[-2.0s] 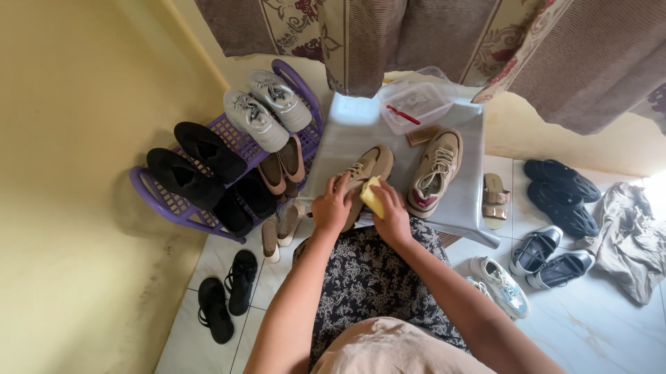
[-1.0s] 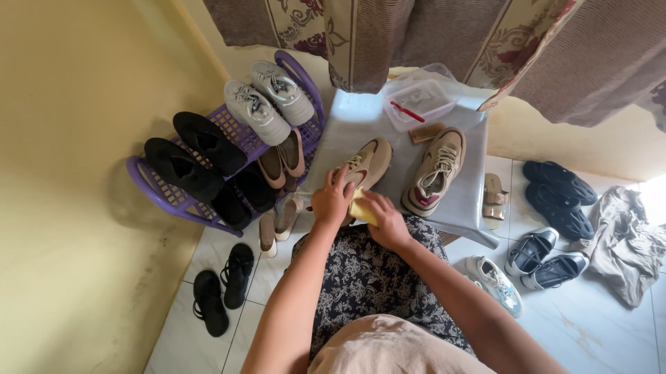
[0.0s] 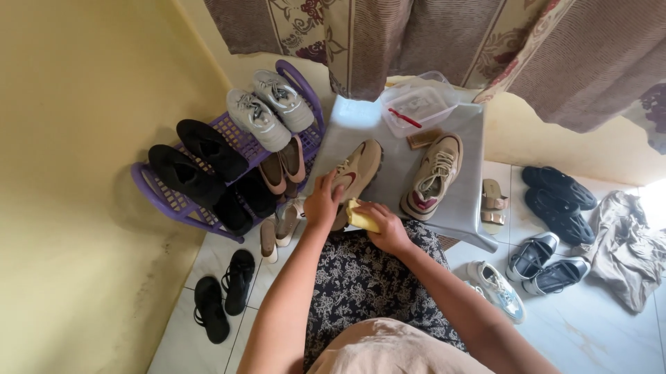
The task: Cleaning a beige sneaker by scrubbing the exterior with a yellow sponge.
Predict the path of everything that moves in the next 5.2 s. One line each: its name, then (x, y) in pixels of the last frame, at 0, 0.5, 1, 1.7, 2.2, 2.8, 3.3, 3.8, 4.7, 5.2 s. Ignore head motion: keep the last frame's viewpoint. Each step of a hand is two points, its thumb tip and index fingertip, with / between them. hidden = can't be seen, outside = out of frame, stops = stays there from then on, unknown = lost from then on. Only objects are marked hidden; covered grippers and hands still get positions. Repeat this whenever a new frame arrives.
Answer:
beige sneaker: (354, 178) (358, 178) (358, 179) (357, 182) (358, 178) (355, 178) (350, 177) (346, 173) (341, 182) (337, 178)
yellow sponge: (361, 216) (368, 209) (376, 186) (379, 163) (379, 184) (387, 170) (384, 201) (387, 201) stops
left hand: (341, 185)/(333, 171) (345, 184)/(336, 169) (348, 186)/(341, 170) (349, 187)/(342, 172) (353, 192)/(339, 170) (351, 196)/(334, 171) (346, 193)/(327, 171) (347, 202)/(327, 189) (337, 181)/(325, 197) (344, 174)/(326, 191)
right hand: (369, 224)/(354, 209) (373, 217)/(365, 200) (383, 197)/(376, 174) (382, 178)/(381, 149) (383, 201)/(379, 173) (389, 186)/(388, 156) (388, 211)/(388, 187) (394, 207)/(391, 196) (405, 200)/(393, 194) (417, 192)/(392, 191)

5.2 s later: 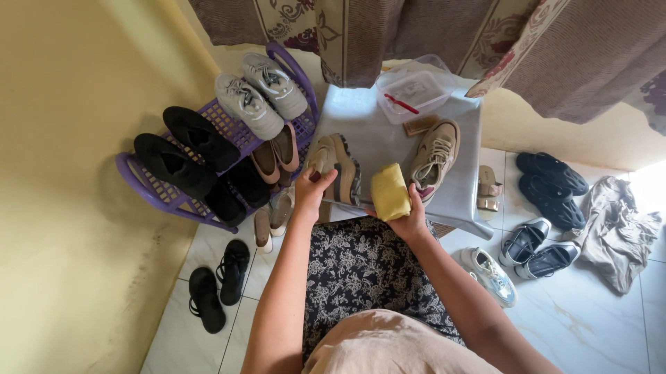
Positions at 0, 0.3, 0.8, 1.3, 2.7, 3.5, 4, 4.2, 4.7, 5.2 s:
beige sneaker: (334, 169) (339, 172) (339, 157) stops
yellow sponge: (390, 192) (386, 196) (386, 195) (363, 182) (372, 186) (374, 189) (374, 183) (375, 194) (368, 179) (363, 177)
left hand: (341, 165)/(322, 183) (348, 184)/(332, 191) (353, 187)/(340, 182) (355, 180)/(344, 190) stops
right hand: (415, 182)/(389, 181) (393, 192)/(390, 175) (387, 196)/(396, 175) (358, 194)/(361, 170) (375, 203)/(363, 182) (377, 207)/(365, 187) (375, 202)/(370, 177) (376, 209)/(371, 187) (370, 195)/(365, 171) (363, 191)/(358, 168)

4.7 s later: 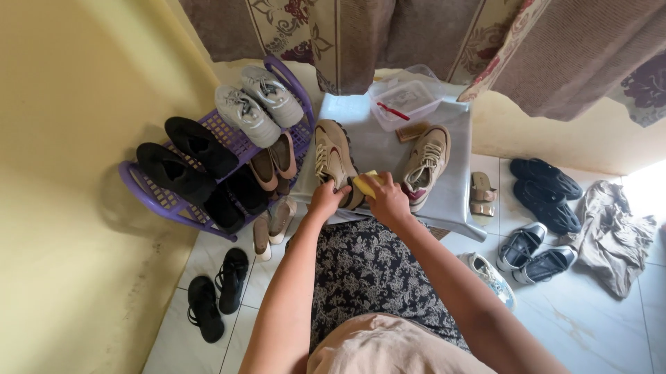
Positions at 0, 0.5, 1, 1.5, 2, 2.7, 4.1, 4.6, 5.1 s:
left hand: (355, 187)/(338, 197) (353, 190)/(340, 199) (367, 194)/(347, 196) (366, 195)/(344, 190) (364, 195)/(342, 190) (361, 195)/(342, 191) stops

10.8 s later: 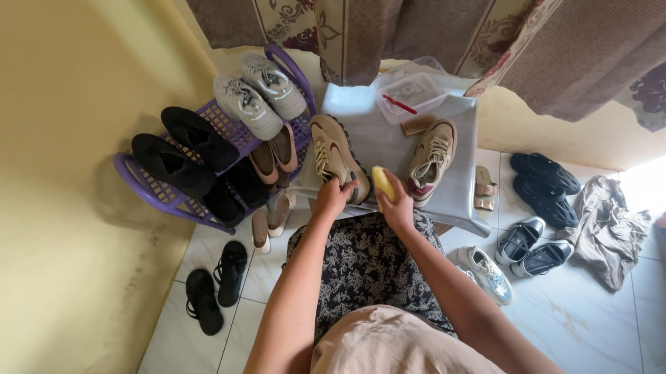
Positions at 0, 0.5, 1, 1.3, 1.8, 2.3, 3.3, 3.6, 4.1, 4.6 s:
beige sneaker: (336, 158) (335, 155) (338, 156) (338, 156) (330, 164) (334, 163) (330, 163) (337, 168) (360, 168) (353, 158)
yellow sponge: (383, 184) (374, 189) (378, 186) (381, 184) (391, 195) (394, 186) (400, 195) (403, 193) (405, 193) (387, 164)
left hand: (360, 181)/(343, 192) (357, 175)/(344, 189) (358, 171)/(345, 181) (358, 173)/(348, 183) (350, 183)/(337, 196) (349, 185)/(344, 182) (342, 202)/(336, 192) (361, 188)/(346, 184) (356, 147)/(344, 160) (347, 144)/(342, 164)
right hand: (373, 191)/(381, 168) (368, 198)/(372, 176) (372, 195)/(379, 172) (375, 188)/(383, 168) (382, 204)/(391, 182) (386, 196)/(392, 174) (390, 200)/(397, 176) (392, 199)/(400, 175) (394, 198)/(403, 174) (375, 175)/(384, 152)

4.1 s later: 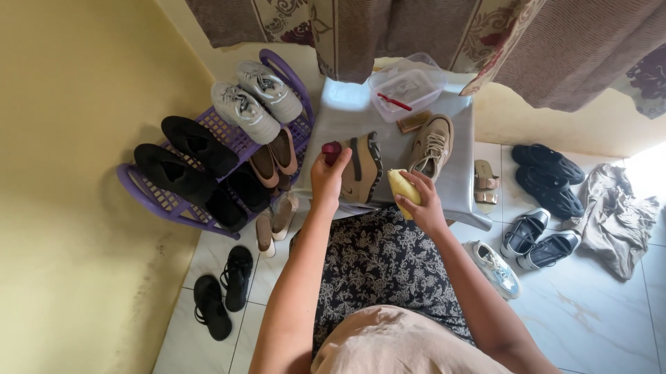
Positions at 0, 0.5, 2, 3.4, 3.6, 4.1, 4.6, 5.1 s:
beige sneaker: (357, 168) (349, 159) (336, 154) (324, 164) (326, 165) (329, 163) (342, 166) (328, 159)
yellow sponge: (404, 191) (383, 164) (365, 152) (356, 161) (369, 176) (365, 167) (379, 169) (380, 183)
left hand: (352, 148)/(341, 161) (343, 145)/(339, 165) (359, 171)/(355, 177) (347, 176)/(347, 187) (346, 177)/(345, 193) (351, 179)/(347, 193) (364, 179)/(359, 194) (346, 175)/(341, 187)
right hand: (393, 197)/(401, 173) (371, 176)/(379, 152) (356, 168)/(363, 137) (347, 175)/(351, 147) (365, 186)/(367, 164) (359, 177)/(360, 154) (371, 178)/(380, 151) (373, 195)/(377, 172)

